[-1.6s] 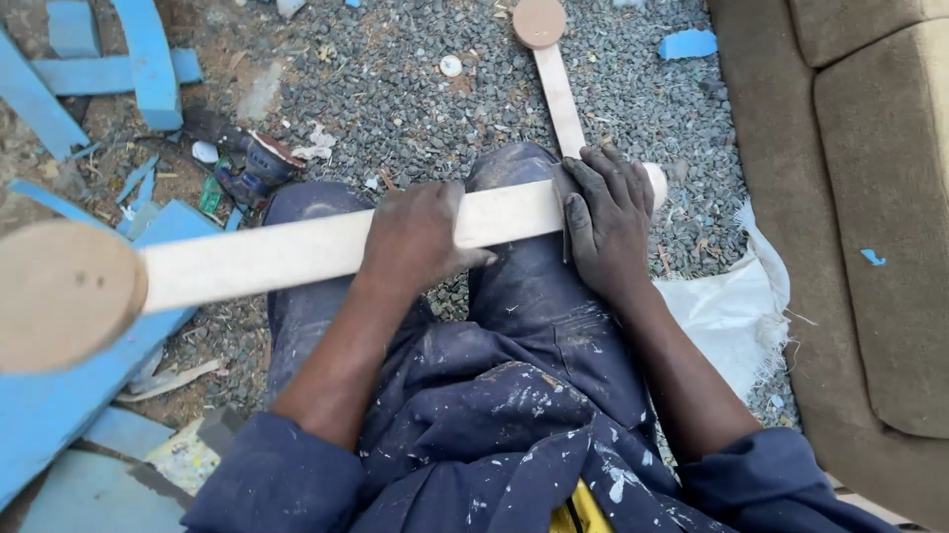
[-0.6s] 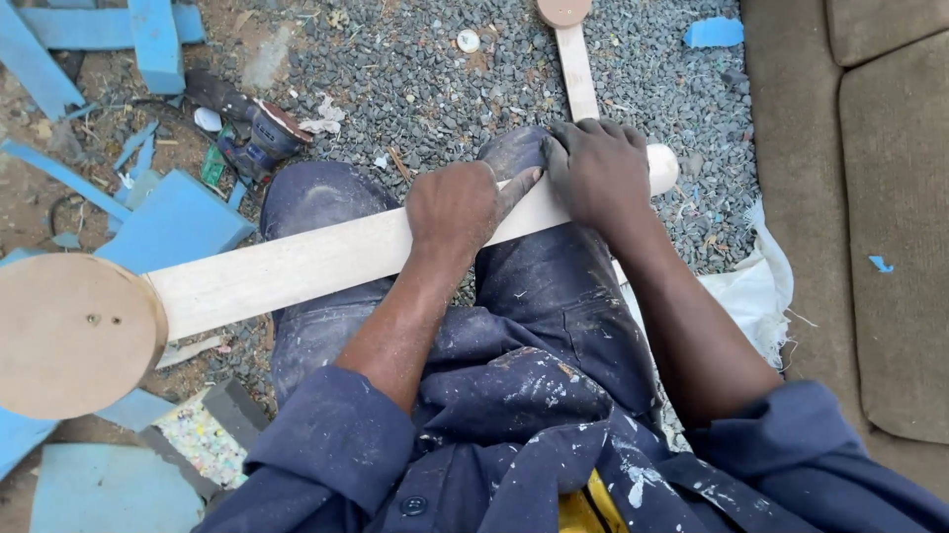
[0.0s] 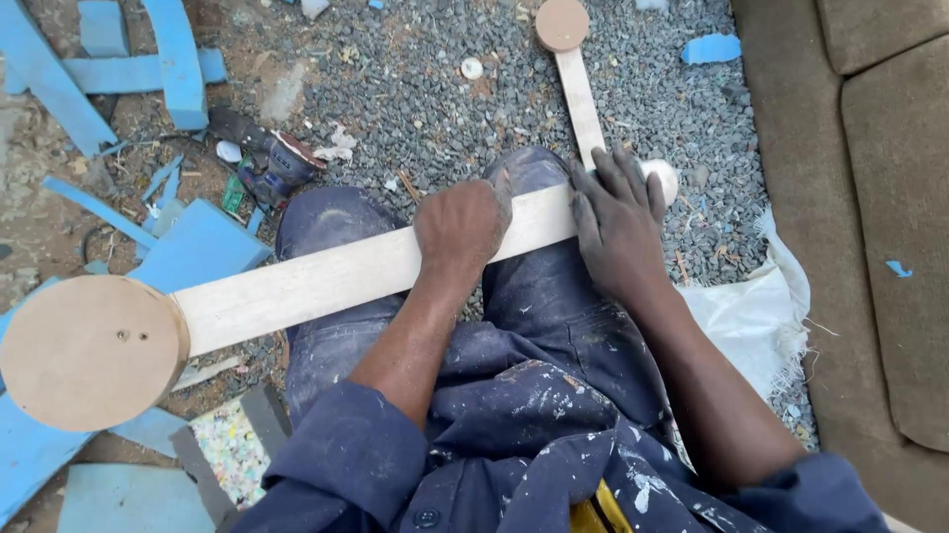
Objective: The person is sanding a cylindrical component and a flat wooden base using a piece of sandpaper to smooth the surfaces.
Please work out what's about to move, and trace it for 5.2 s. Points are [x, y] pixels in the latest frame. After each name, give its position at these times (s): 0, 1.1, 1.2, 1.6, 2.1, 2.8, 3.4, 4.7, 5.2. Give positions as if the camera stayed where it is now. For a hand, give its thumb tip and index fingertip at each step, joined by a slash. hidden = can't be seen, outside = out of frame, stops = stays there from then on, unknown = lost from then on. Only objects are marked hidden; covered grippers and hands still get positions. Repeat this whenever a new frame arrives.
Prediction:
long wooden piece with round disc end: [344, 275] [339, 274] [341, 272] [357, 261] [332, 279] [330, 279] [319, 291] [317, 299] [308, 299]
dark folded sandpaper: [578, 200] [603, 189] [649, 196] [633, 216] [637, 230] [634, 193] [615, 204] [590, 168] [608, 159]
left hand: [487, 189]/[480, 223] [493, 177]/[469, 207] [520, 197]/[486, 189] [595, 225]/[584, 168] [569, 240]/[554, 180] [565, 228]/[558, 192] [567, 228]/[558, 186] [553, 223]/[547, 182] [567, 236]/[546, 177]
right hand: [579, 197]/[570, 167] [588, 183]/[621, 141] [642, 166]/[701, 143] [629, 189]/[659, 152] [622, 190]/[653, 178] [637, 149]/[656, 149] [617, 161]/[638, 162] [566, 161]/[607, 145] [599, 111]/[581, 121]

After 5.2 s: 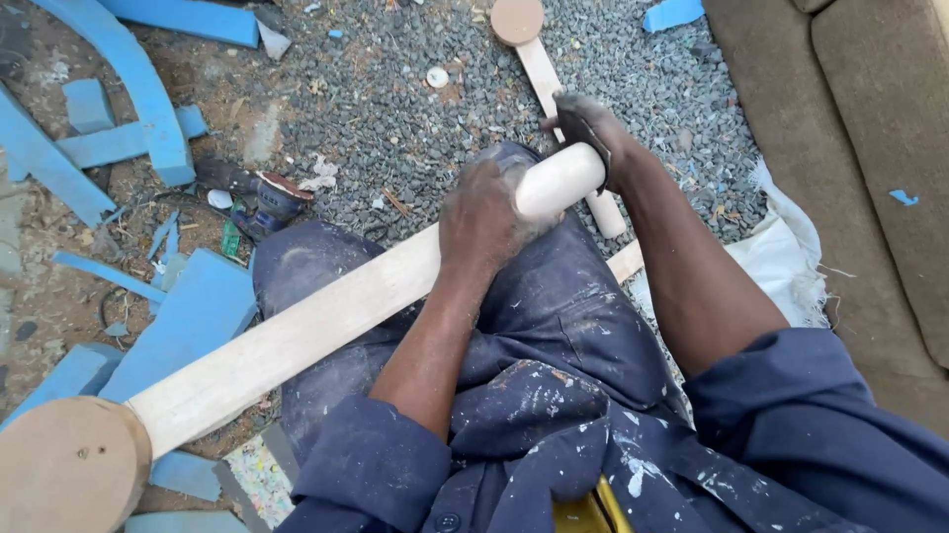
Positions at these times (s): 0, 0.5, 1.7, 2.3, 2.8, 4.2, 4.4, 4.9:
dark folded sandpaper: [584, 139] [581, 127] [578, 111] hidden hidden hidden [506, 167] [623, 197]
left hand: [553, 220]/[523, 167] [555, 222]/[523, 167] [549, 229]/[502, 194] [529, 236]/[491, 202] [534, 229]/[491, 199] [524, 226]/[490, 196] [512, 222]/[491, 196] [534, 230]/[491, 206]
right hand: [564, 95]/[552, 108] [567, 112]/[603, 102] [556, 100]/[581, 94] [539, 119]/[556, 111] [515, 126]/[537, 122] [535, 109]/[558, 75] [496, 198]/[508, 146] [595, 163]/[590, 127]

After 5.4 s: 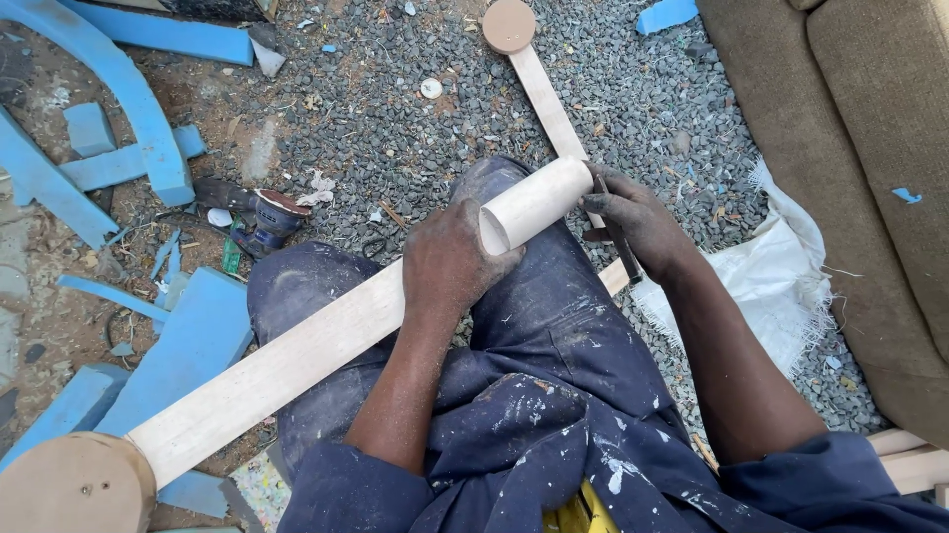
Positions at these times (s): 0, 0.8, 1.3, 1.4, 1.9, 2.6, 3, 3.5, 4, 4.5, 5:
dark folded sandpaper: [620, 230] [629, 211] [617, 212] [602, 219] [595, 212] [597, 203] [554, 238] [594, 199] [573, 205] [556, 193] [552, 185]
left hand: [522, 254]/[476, 228] [524, 252]/[482, 215] [513, 251]/[506, 203] [514, 246]/[507, 200] [520, 254]/[502, 192] [512, 243]/[500, 201] [499, 237]/[499, 208] [504, 236]/[489, 213] [502, 230]/[487, 203] [496, 235]/[486, 201] [491, 225]/[486, 202]
right hand: [581, 203]/[581, 168] [585, 174]/[669, 128] [577, 179]/[653, 126] [609, 148]/[623, 142] [575, 183]/[628, 151] [564, 187]/[585, 160] [522, 225]/[541, 191] [565, 221]/[578, 162] [559, 226]/[567, 201] [539, 218]/[542, 193] [536, 212]/[538, 195]

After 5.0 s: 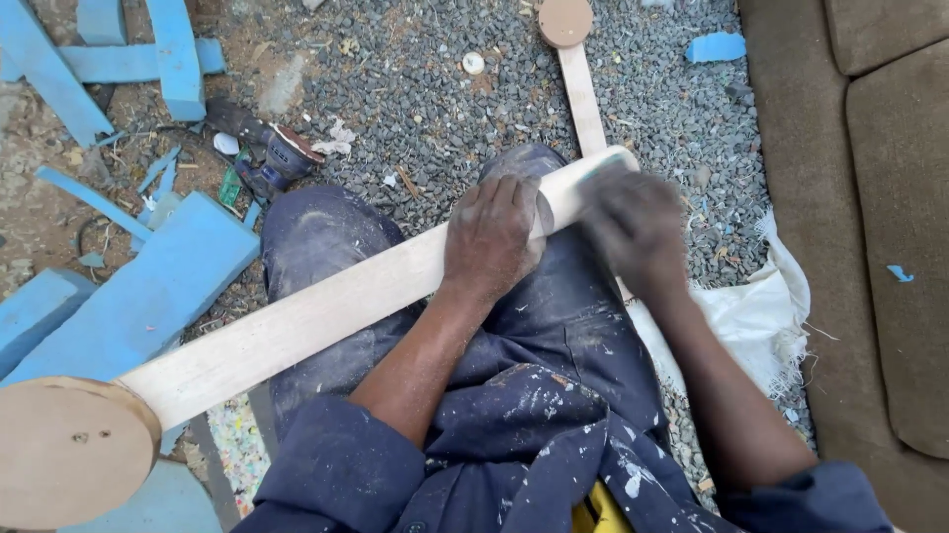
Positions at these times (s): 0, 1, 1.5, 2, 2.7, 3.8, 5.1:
long wooden piece with round disc end: [334, 311] [333, 306] [341, 319] [347, 320] [342, 325] [343, 332] [334, 319]
dark folded sandpaper: [601, 185] [624, 200] [579, 206] [611, 170] [547, 196] [559, 174] [605, 115]
left hand: [526, 213]/[529, 189] [532, 244]/[530, 183] [480, 225]/[469, 222] [472, 225]/[467, 218] [489, 239]/[469, 224] [500, 233]/[478, 218] [505, 242]/[465, 190]
right hand: [577, 209]/[584, 192] [601, 215]/[626, 174] [555, 227]/[571, 190] [595, 186]/[608, 155] [536, 233]/[540, 193] [558, 194]/[555, 166] [623, 115]/[594, 107]

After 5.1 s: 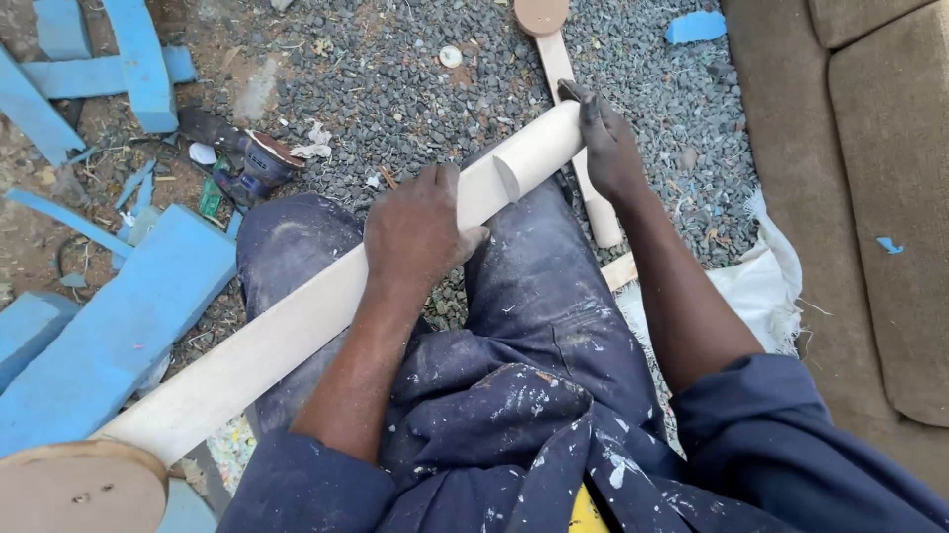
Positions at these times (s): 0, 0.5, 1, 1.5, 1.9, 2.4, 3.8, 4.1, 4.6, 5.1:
long wooden piece with round disc end: [308, 318] [306, 295] [299, 302] [305, 306] [308, 295] [296, 307] [305, 290] stops
dark folded sandpaper: [572, 98] [660, 148] [570, 158] [611, 125] [495, 145] [561, 102] [582, 95] [555, 111] [533, 103] [575, 87]
left hand: [480, 232]/[436, 181] [475, 259]/[462, 203] [477, 257]/[460, 198] [478, 262]/[462, 203] [474, 255]/[458, 206] [477, 247]/[455, 193] [482, 236]/[459, 191] [486, 235]/[461, 193] [483, 232]/[455, 191] [479, 240]/[454, 197]
right hand: [588, 96]/[563, 90] [693, 146]/[721, 94] [556, 118]/[585, 116] [612, 77]/[610, 91] [460, 148]/[503, 123] [548, 80]/[569, 92] [592, 67]/[599, 64] [545, 97]/[563, 78] [523, 89]/[538, 103] [567, 75]/[578, 90]

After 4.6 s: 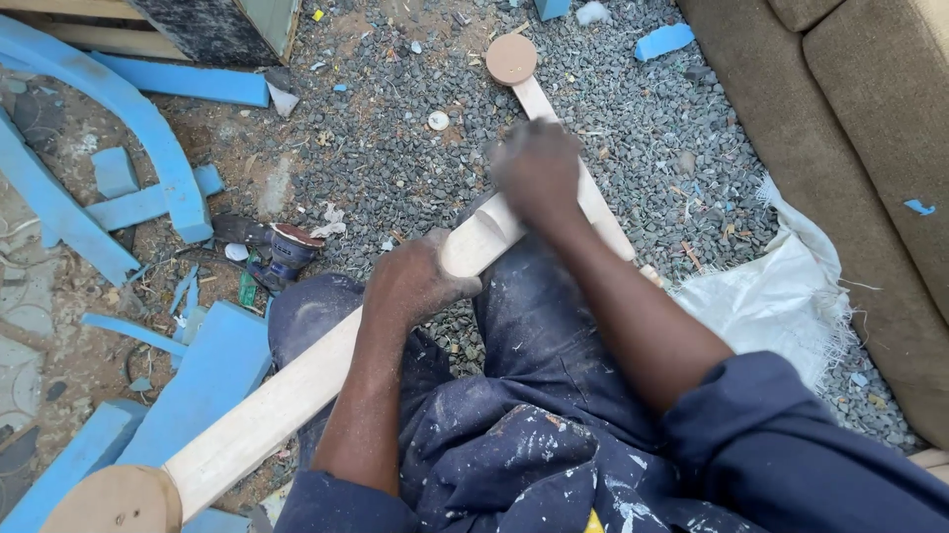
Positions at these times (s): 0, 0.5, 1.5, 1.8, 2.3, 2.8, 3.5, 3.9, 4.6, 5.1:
long wooden piece with round disc end: [326, 370] [324, 366] [323, 376] [317, 380] [324, 385] [318, 385] [319, 381] [319, 387] [323, 346] [330, 361]
dark folded sandpaper: [507, 155] [546, 131] [588, 169] [632, 248] [600, 309] [595, 317] [595, 276] [612, 263] [550, 218] [550, 202]
left hand: [479, 285]/[449, 250] [477, 293]/[449, 256] [489, 301]/[471, 272] [489, 304]/[476, 278] [488, 308]/[472, 278] [480, 309]/[464, 277] [483, 305]/[460, 257] [484, 314]/[476, 268] [420, 338]/[392, 293] [449, 314]/[413, 298]
right hand: [494, 146]/[512, 154] [534, 124]/[550, 132] [570, 144]/[571, 136] [603, 200]/[601, 171] [558, 260]/[534, 218] [539, 259]/[523, 210] [558, 203]/[576, 187] [581, 187]/[585, 194] [533, 124]/[547, 137] [534, 115]/[549, 127]

